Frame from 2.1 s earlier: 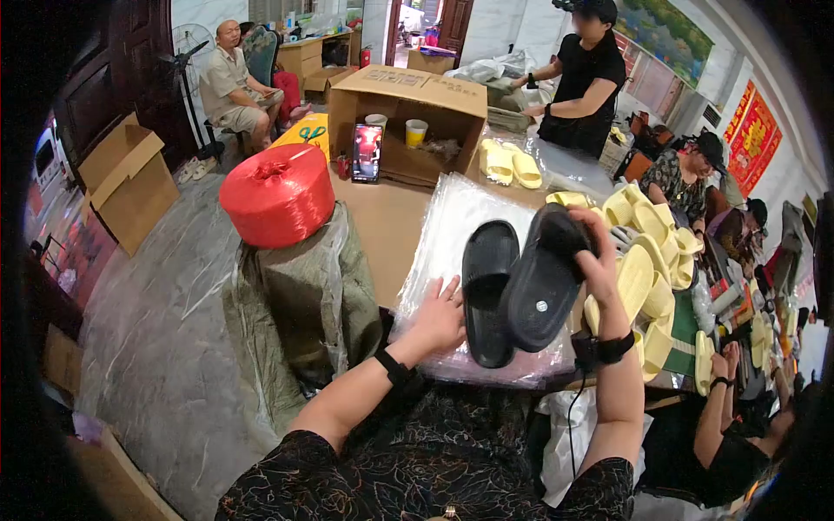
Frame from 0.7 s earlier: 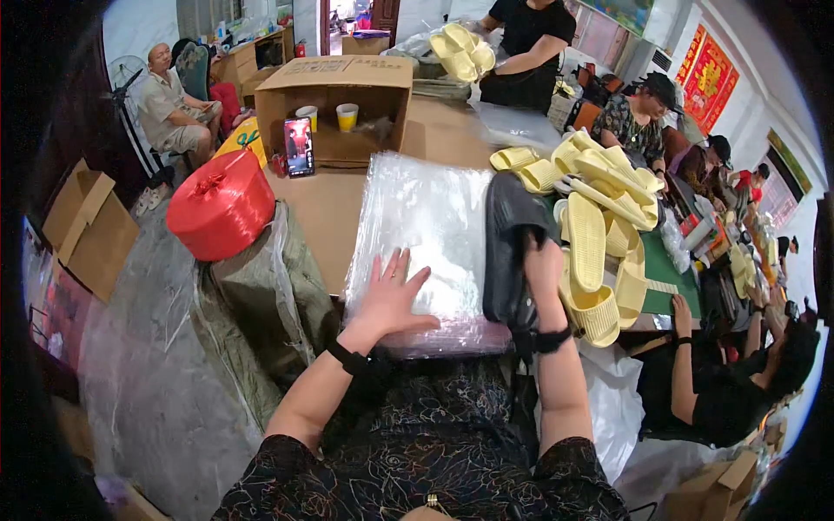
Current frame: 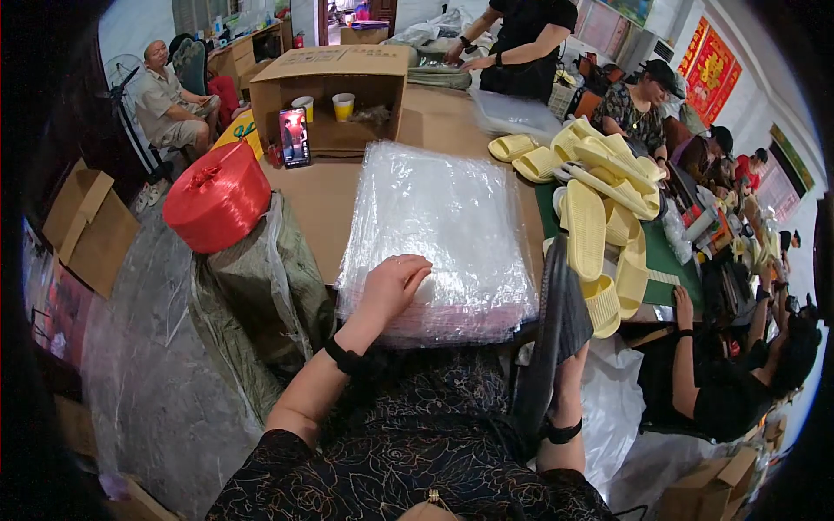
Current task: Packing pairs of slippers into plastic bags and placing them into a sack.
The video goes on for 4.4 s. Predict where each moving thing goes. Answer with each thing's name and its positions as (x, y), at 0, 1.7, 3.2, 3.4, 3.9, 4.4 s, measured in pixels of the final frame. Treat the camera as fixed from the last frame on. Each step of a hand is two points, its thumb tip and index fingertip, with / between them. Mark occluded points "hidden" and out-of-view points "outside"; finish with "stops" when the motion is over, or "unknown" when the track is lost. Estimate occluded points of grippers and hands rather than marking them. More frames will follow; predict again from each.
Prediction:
pair of black slippers: (553, 332) (438, 240) (446, 234) (447, 226) (447, 225) (466, 210)
clear plastic bag: (438, 240) (435, 245) (445, 232) (446, 228) (447, 222) (466, 210)
left hand: (426, 271)/(427, 266) (358, 290)/(363, 258) (394, 254)/(384, 241) (417, 268)/(425, 242) (416, 266)/(382, 229) (432, 265)/(434, 241)
right hand: (558, 334)/(568, 321) (441, 281)/(462, 243) (507, 276)/(522, 257) (448, 299)/(445, 268) (471, 271)/(500, 248) (483, 267)/(512, 247)

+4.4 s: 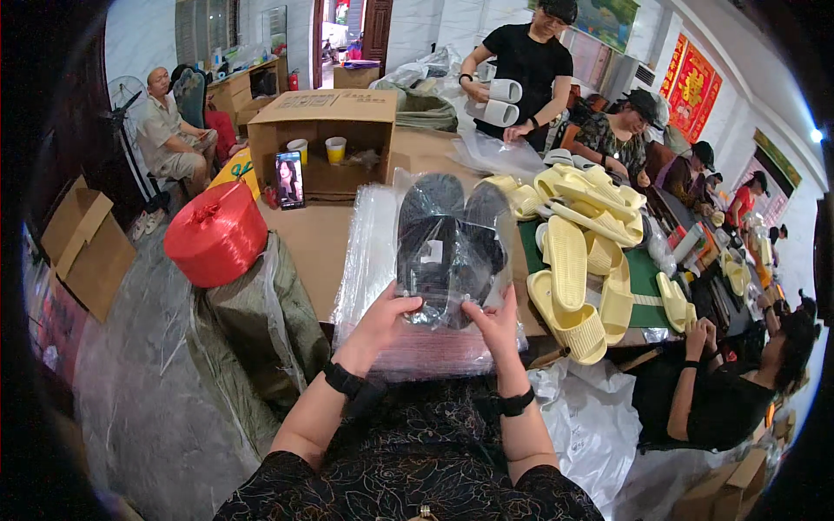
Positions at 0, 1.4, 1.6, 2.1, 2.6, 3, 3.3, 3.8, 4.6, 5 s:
pair of black slippers: (451, 250) (264, 369) hidden hidden hidden hidden hidden hidden hidden hidden
pair of yellow slippers: (582, 310) (582, 310) (582, 310) (582, 310) (585, 315) (660, 286) (650, 239) (424, 265) (418, 296) (425, 293)
clear plastic bag: (451, 250) (263, 369) hidden hidden hidden hidden hidden hidden hidden hidden
left hand: (420, 302)/(422, 280) (212, 367)/(225, 370) (245, 344)/(249, 348) (400, 314)/(403, 289) unknown

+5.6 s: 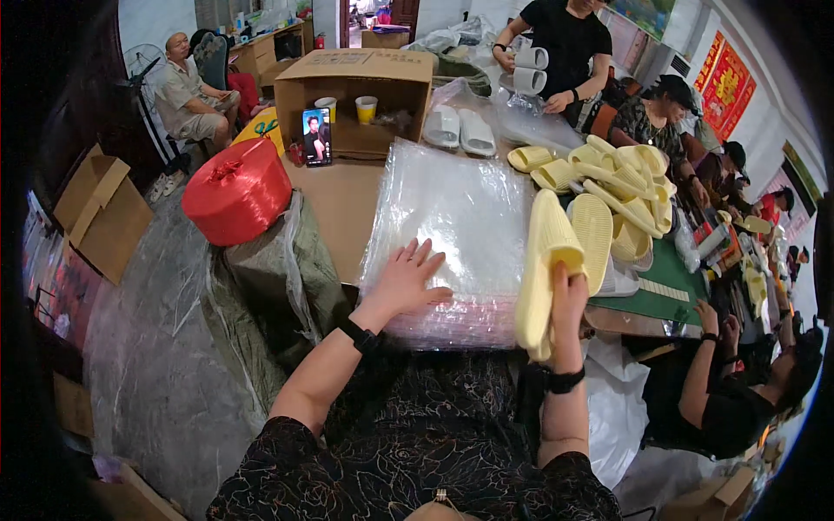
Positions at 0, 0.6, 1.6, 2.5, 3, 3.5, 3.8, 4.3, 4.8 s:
pair of yellow slippers: (547, 271) (557, 334) (560, 331) (471, 267) (458, 226) (459, 234) (459, 234) (459, 234) (465, 224)
clear plastic bag: (451, 240) (459, 244) (453, 245) (462, 242) (462, 241) (460, 243) (456, 244) (459, 242) (465, 221)
left hand: (449, 300)/(441, 253) (442, 280)/(445, 270) (436, 245)/(449, 256) (478, 316)/(502, 305) (427, 302)/(445, 277) (388, 269)/(377, 291) (377, 273)/(368, 276) (400, 284)/(397, 291) (378, 254)/(384, 251)
right hand: (559, 265)/(559, 272) (568, 334)/(569, 330) (565, 344)/(574, 328) (466, 283)/(466, 281) (448, 235)/(463, 226) (551, 299)/(544, 310) (523, 296)/(523, 305) (526, 297)/(525, 303) (557, 265)/(551, 266)

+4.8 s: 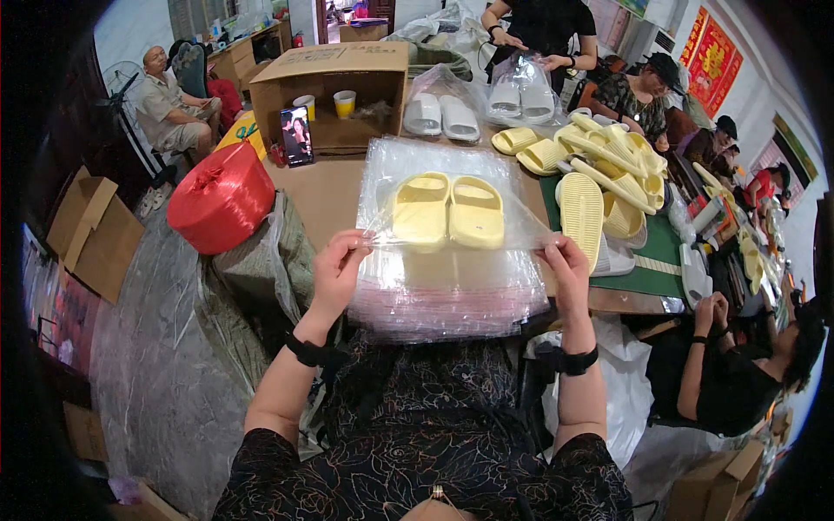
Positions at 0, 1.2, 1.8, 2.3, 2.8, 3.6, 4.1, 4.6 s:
pair of yellow slippers: (448, 212) (458, 231) (375, 239) (263, 382) (299, 314) hidden hidden hidden
pair of yellow slippers: (594, 219) (594, 219) (594, 219) (594, 219) (594, 219) (594, 219) (594, 207) (603, 133)
clear plastic bag: (448, 208) (459, 230) (375, 248) (264, 386) (298, 314) hidden hidden hidden
left hand: (362, 250)/(368, 246) (407, 263)/(414, 256) (339, 303)/(336, 273) (233, 380)/(238, 377) (284, 314)/(292, 317) (441, 281)/(444, 249) unknown
right hand: (546, 247)/(540, 248) (486, 285)/(495, 266) (448, 331)/(456, 276) (482, 286)/(492, 263) (501, 289)/(513, 266) (477, 289)/(488, 270) (560, 240)/(593, 210) (600, 175)/(626, 141)

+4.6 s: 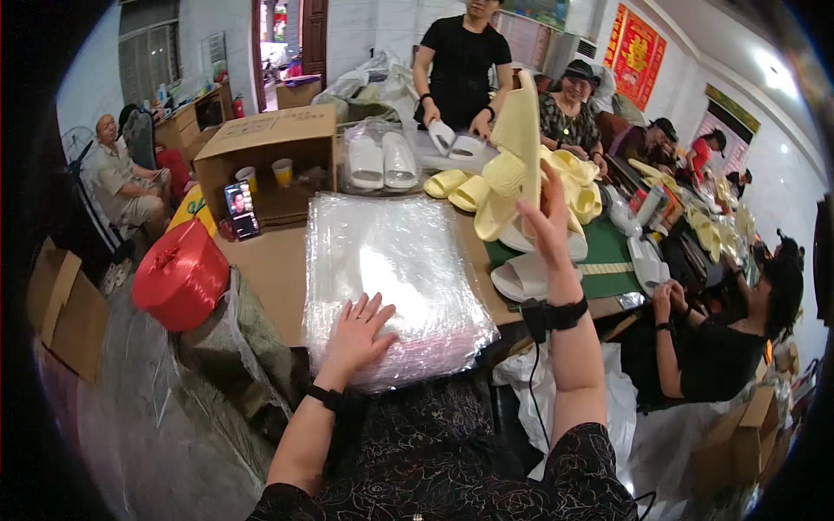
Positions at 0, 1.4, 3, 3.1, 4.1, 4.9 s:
pair of yellow slippers: (512, 163) (392, 273) (329, 293) (326, 295) (407, 261) (385, 280)
left hand: (394, 334)/(389, 306) (398, 337)/(388, 311) (393, 339)/(387, 310) (394, 341)/(392, 316) (386, 306)/(369, 275) (376, 333)/(377, 341)
right hand: (517, 202)/(540, 162) (426, 273)/(443, 254) (325, 295)/(346, 280) (321, 292)/(342, 280) (397, 267)/(418, 258) (378, 284)/(405, 267)

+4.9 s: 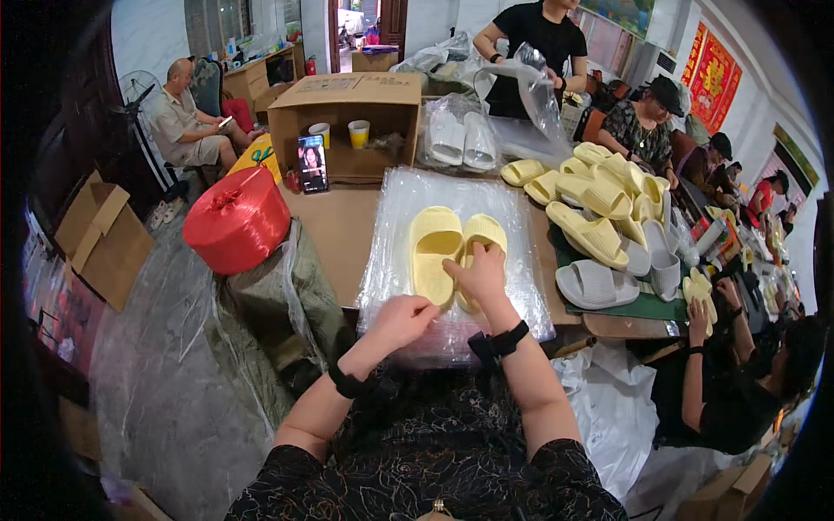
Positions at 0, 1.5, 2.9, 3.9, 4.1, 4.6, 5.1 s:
pair of yellow slippers: (456, 257) (556, 360) (459, 245) (463, 255) stops
left hand: (437, 308)/(435, 316) (453, 294)/(451, 291) (418, 319)/(422, 289) (385, 320)/(382, 321) (388, 293)/(389, 295) (386, 265)/(380, 256) (440, 298)/(442, 272)
right hand: (447, 260)/(476, 248) (561, 359)/(558, 352) (454, 275)/(469, 253) (535, 319)/(529, 319) (539, 299)/(531, 302) (523, 287)/(527, 292) (454, 302)/(469, 266)

